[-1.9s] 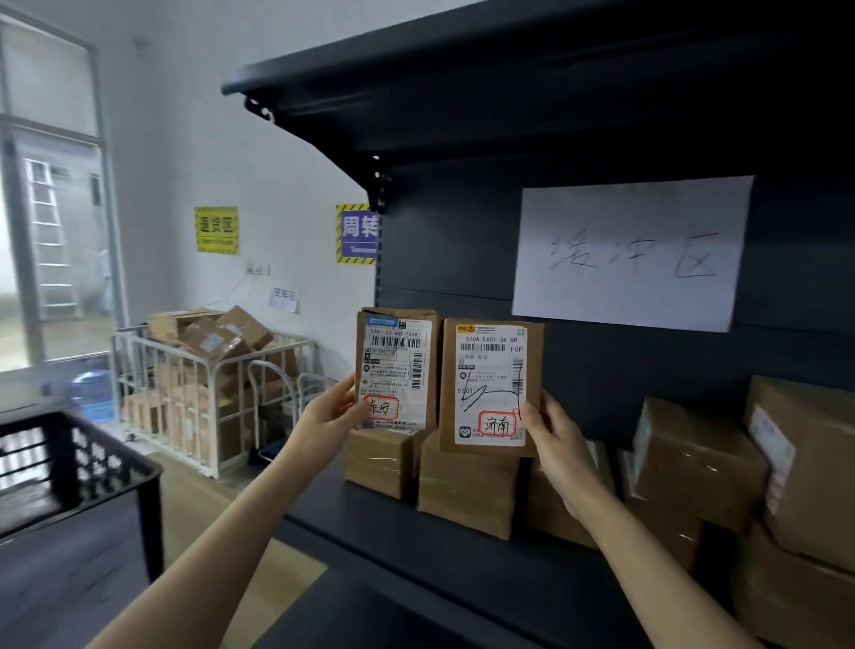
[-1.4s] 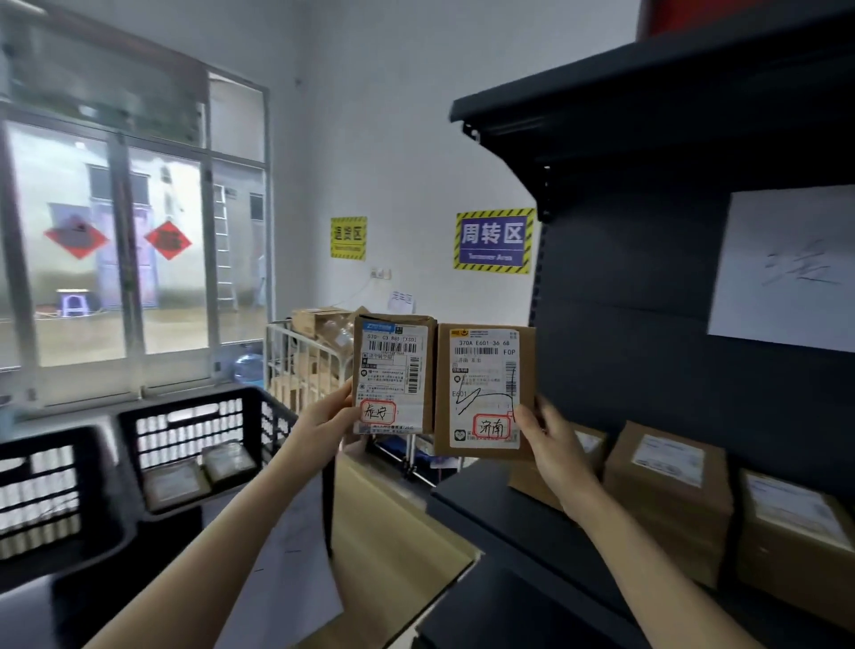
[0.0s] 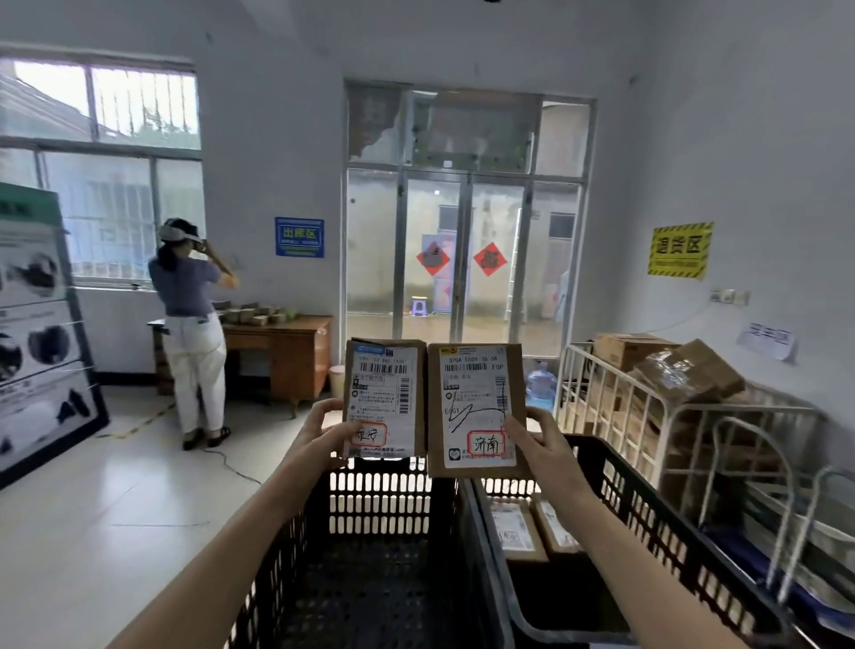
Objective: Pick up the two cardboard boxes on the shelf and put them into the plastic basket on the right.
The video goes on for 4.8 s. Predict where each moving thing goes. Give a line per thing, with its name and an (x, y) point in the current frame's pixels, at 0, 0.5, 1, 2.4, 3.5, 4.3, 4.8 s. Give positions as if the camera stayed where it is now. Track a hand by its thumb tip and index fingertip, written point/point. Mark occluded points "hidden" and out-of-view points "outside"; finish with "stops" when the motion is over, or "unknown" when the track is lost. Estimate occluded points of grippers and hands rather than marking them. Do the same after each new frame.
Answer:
small cardboard box with blue-logo label: (385, 399) (358, 393) (319, 404) (310, 422) (323, 416) (464, 422) (535, 444)
cardboard box with scribbled label: (476, 408) (432, 397) (388, 407) (335, 543) (333, 529) stops
left hand: (369, 422)/(357, 408) (338, 416)/(332, 403) (301, 420)/(290, 412) (290, 437)/(289, 426) (303, 430)/(300, 417) (449, 435)/(442, 426) (521, 452)/(513, 448)
right hand: (505, 416)/(505, 409) (455, 405)/(459, 394) (406, 412)/(415, 401) (350, 533)/(359, 541) (337, 542)/(346, 503) (480, 445)/(484, 418) (557, 462)/(556, 439)

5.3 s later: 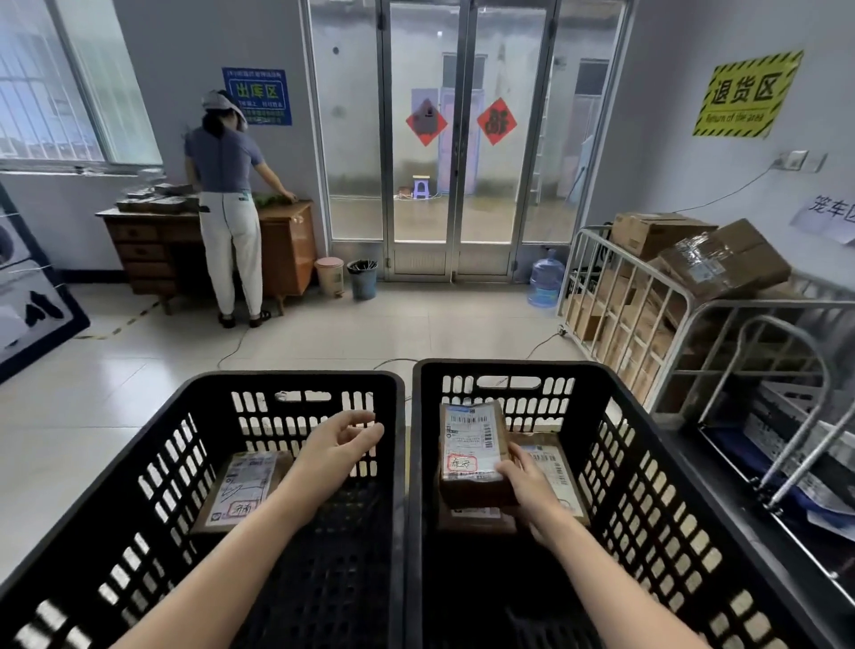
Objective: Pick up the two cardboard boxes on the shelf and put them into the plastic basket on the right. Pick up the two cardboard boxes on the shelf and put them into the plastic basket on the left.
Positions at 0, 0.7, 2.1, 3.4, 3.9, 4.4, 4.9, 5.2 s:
left hand: (381, 427)/(382, 419) (394, 413)/(395, 404) (403, 454)/(402, 405) unknown
right hand: (492, 466)/(498, 444) (491, 457)/(505, 435) (503, 511)/(507, 433) unknown

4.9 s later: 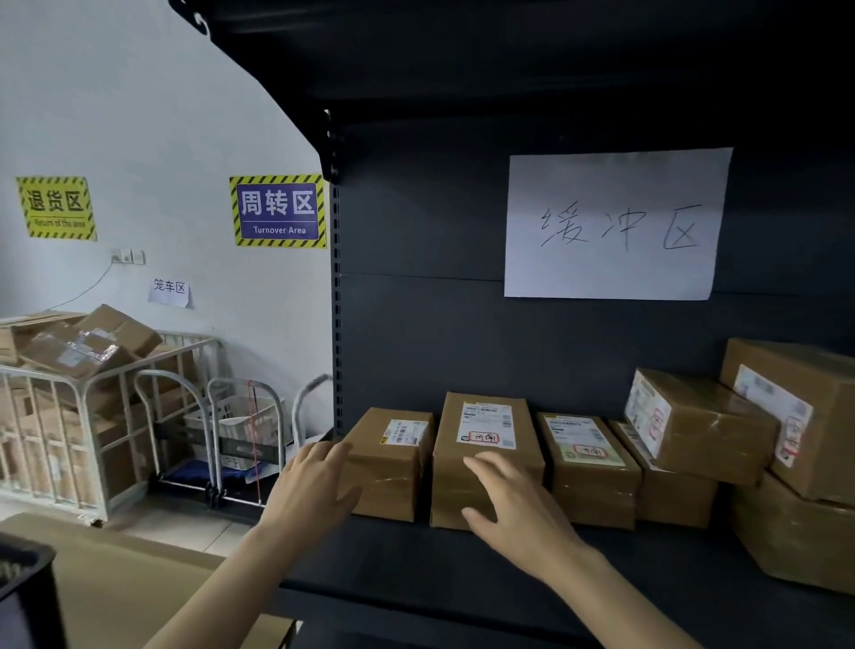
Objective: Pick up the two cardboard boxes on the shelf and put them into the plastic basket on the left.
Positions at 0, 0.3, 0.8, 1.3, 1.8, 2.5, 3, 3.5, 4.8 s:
small wide cardboard box with wraparound label: (387, 459) (387, 459) (399, 452) (367, 471) (353, 476) (346, 469) (348, 468) (353, 459) (354, 462)
left hand: (365, 478)/(353, 430) (397, 466)/(368, 417) (437, 456)/(379, 424) (336, 490)/(351, 443) (306, 510)/(316, 488) (294, 433)/(299, 471) (301, 437)/(299, 442) (365, 448)/(351, 427) (454, 497)/(446, 450)
right hand: (458, 498)/(458, 441) (412, 494)/(413, 445) (425, 507)/(421, 464) (404, 505)/(400, 464) (375, 505)/(402, 465) (382, 445)/(392, 474) (382, 448)/(392, 460) (440, 453)/(457, 425) (527, 489)/(537, 459)

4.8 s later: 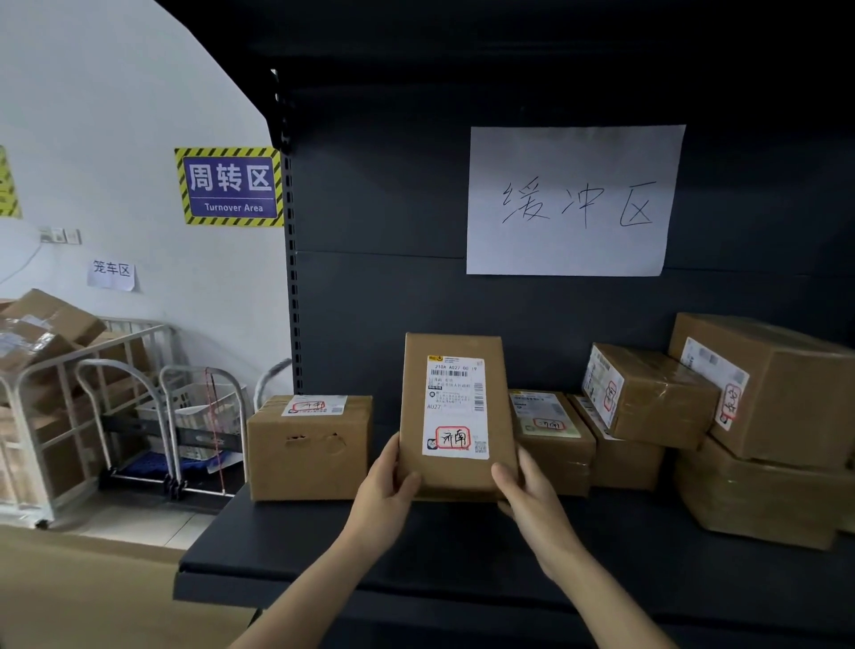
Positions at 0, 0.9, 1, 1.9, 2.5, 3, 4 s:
small wide cardboard box with wraparound label: (310, 446) (310, 446) (310, 446) (311, 442) (285, 447) (80, 529) hidden
larger cardboard box with yellow-logo label: (456, 415) (449, 424) (447, 421) (431, 408) (428, 395) (308, 413) hidden
left hand: (415, 476)/(408, 429) (321, 457)/(324, 450) (274, 435)/(267, 426) (267, 422)/(278, 418) (220, 422)/(228, 415) outside unknown
right hand: (487, 464)/(498, 434) (467, 473)/(479, 445) (463, 471)/(474, 446) (436, 458)/(453, 426) (442, 446)/(451, 414) (331, 474)/(333, 442) unknown

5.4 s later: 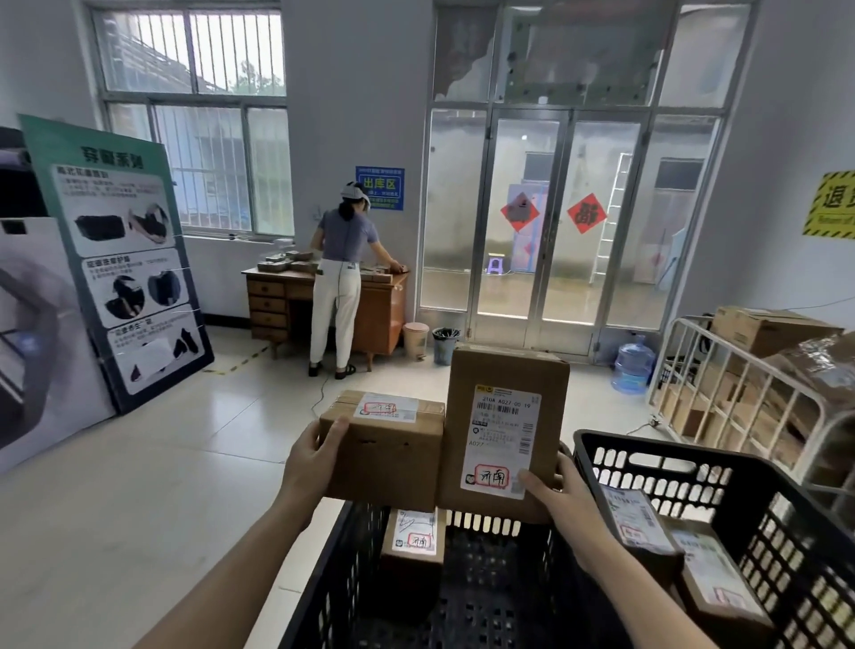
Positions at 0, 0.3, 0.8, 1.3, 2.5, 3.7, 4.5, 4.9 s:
small wide cardboard box with wraparound label: (382, 447) (361, 454) (352, 456) (368, 442) (418, 443) (417, 445) (440, 535) (434, 600)
larger cardboard box with yellow-logo label: (502, 432) (475, 435) (457, 443) (481, 469) (479, 549) (484, 544) stops
left hand: (343, 414)/(350, 415) (320, 422)/(327, 420) (311, 425)/(316, 423) (331, 423)/(326, 420) (390, 426)/(386, 422) (387, 425)/(381, 421) (399, 551)/(402, 515) outside/(388, 588)
right hand: (515, 473)/(528, 449) (491, 466)/(508, 452) (479, 464)/(490, 466) (498, 480)/(519, 496) (500, 550)/(490, 560) (466, 545)/(488, 501) (485, 561)/(485, 531) (465, 646)/(475, 596)

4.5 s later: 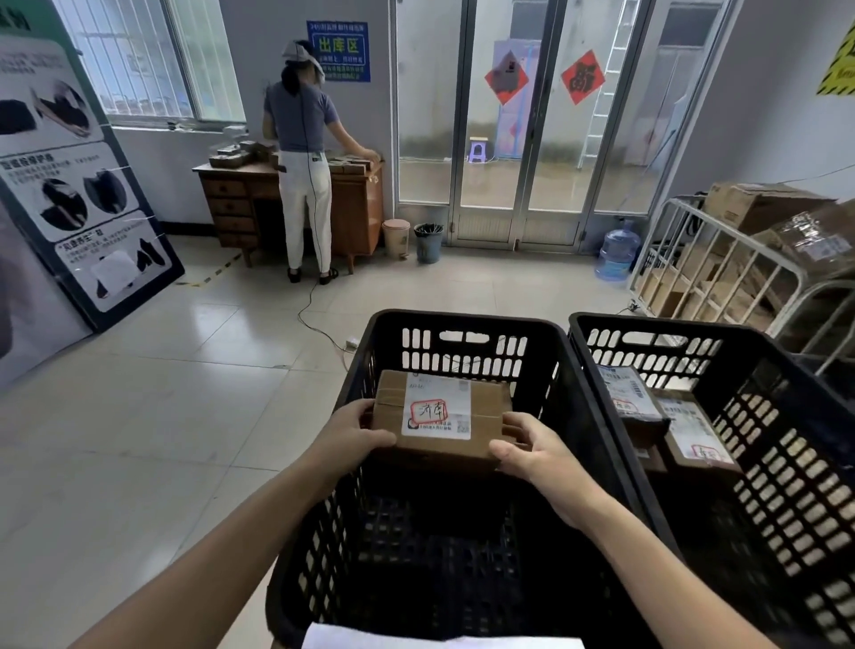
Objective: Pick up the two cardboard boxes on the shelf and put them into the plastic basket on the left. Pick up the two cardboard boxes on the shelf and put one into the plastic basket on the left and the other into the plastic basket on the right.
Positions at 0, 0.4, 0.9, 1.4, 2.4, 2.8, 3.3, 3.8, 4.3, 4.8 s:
small wide cardboard box with wraparound label: (440, 422) (436, 478) (420, 513) (418, 494) (423, 483) (425, 496) (425, 496) (425, 496) hidden hidden
left hand: (399, 439)/(399, 406) (409, 530)/(390, 471) (389, 546)/(377, 516) (382, 522)/(359, 464) (403, 516)/(394, 447) (428, 496)/(416, 427) (488, 508)/(486, 415) outside/(716, 507) unknown
right hand: (486, 442)/(485, 414) (468, 513)/(476, 471) (447, 555)/(454, 517) (441, 531)/(453, 491) (443, 522)/(457, 460) (479, 501)/(491, 428) (561, 536)/(597, 438) outside unknown

